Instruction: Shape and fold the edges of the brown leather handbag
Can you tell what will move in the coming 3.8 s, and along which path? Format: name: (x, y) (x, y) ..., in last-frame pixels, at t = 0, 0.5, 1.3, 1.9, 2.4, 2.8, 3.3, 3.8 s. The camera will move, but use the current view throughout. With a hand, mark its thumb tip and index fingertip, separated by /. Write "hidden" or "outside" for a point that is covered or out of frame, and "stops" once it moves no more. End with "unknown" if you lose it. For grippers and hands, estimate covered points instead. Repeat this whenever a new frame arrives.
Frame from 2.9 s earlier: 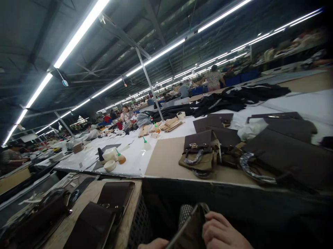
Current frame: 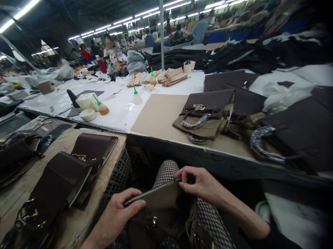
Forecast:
brown and olive leather handbag: (164, 218) (163, 218) (163, 220) (167, 201) (176, 187) (170, 220) outside outside
left hand: (144, 201)/(145, 201) (143, 201)/(144, 199) (151, 195)/(143, 210) (169, 185)/(161, 194) (177, 186)/(169, 186) (178, 193)/(174, 191) (149, 208)/(163, 206) (175, 214)/(175, 202)
right hand: (183, 184)/(187, 187) (179, 181)/(186, 184) (177, 179)/(183, 184) (182, 180)/(186, 184) unknown

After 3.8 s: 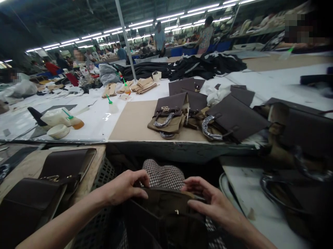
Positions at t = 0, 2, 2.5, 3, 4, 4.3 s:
brown and olive leather handbag: (166, 220) (162, 185) (163, 188) (163, 201) (171, 220) (171, 219)
left hand: (147, 198)/(147, 188) (153, 196)/(150, 192) (150, 200)/(148, 196) (149, 197)/(148, 192) (148, 189)/(146, 191) (149, 189)/(146, 191)

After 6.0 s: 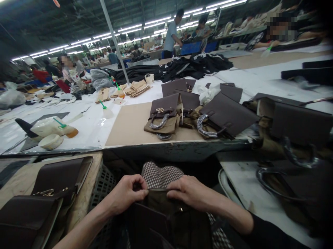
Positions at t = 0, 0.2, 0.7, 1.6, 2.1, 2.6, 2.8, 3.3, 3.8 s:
brown and olive leather handbag: (169, 220) (169, 221) (167, 222) (165, 229) (167, 230) (174, 219) (175, 217) (170, 212) (173, 205)
left hand: (147, 192)/(146, 192) (147, 194)/(147, 193) (147, 193)/(147, 192) (148, 196)/(147, 195) (146, 210)/(140, 186) (149, 195)/(152, 196) (150, 192)/(152, 194) (148, 194)/(153, 192) (149, 190)/(154, 188)
right hand: (168, 195)/(176, 202) (170, 194)/(180, 201) (159, 192)/(165, 198) (162, 195)/(162, 201) (154, 200)/(159, 204) (165, 194)/(155, 193) (158, 195)/(158, 196) (160, 193)/(156, 197) (162, 191)/(157, 191)

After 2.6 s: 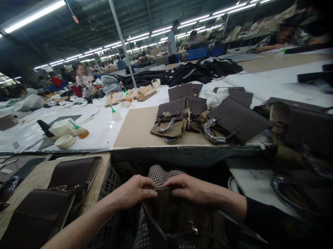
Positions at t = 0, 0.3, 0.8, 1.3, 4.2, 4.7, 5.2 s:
brown and olive leather handbag: (182, 221) (183, 220) (178, 214) (181, 208) hidden hidden (162, 197)
left hand: (157, 196)/(159, 197) (158, 193)/(160, 195) (156, 194)/(161, 193) (157, 191)/(161, 190) unknown
right hand: (173, 196)/(163, 194) (165, 196)/(165, 198) (167, 195)/(163, 198) (170, 193)/(164, 194) unknown

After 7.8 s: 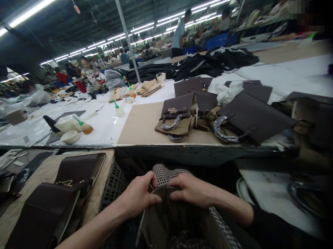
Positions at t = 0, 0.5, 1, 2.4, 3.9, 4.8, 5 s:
brown and olive leather handbag: (180, 223) (184, 226) (186, 226) (191, 224) (194, 229) (202, 234) (201, 233)
left hand: (159, 201)/(157, 189) (162, 193)/(164, 192) (163, 196)/(163, 192) (167, 195)/(167, 189) (170, 190)/(169, 198) (175, 191)/(175, 195) (176, 199)/(175, 188)

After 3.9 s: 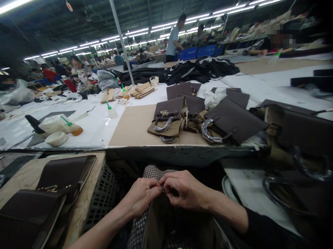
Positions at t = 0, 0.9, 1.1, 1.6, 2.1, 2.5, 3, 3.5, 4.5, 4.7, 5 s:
brown and olive leather handbag: (182, 225) (189, 229) (188, 229) (190, 226) (190, 221) (191, 218) (191, 220) (168, 224) (159, 232) (158, 234) (161, 233)
left hand: (160, 189)/(159, 198) (165, 190)/(165, 194) (166, 198)/(165, 187) (164, 199)/(164, 199) (161, 192)/(161, 195) (163, 189)/(161, 190) (169, 195)/(166, 183) (157, 211)/(163, 203) (156, 216)/(160, 206) (156, 218)/(160, 208) (166, 216)/(161, 209)
right hand: (172, 194)/(169, 195) (176, 200)/(174, 201) (175, 199)/(174, 199) (174, 197)/(172, 196) (175, 193)/(169, 195) (178, 191)/(171, 194) (171, 195)/(174, 197) (169, 199)/(164, 199) (164, 209)/(169, 209) (165, 209)/(171, 211) (166, 206)/(169, 212)

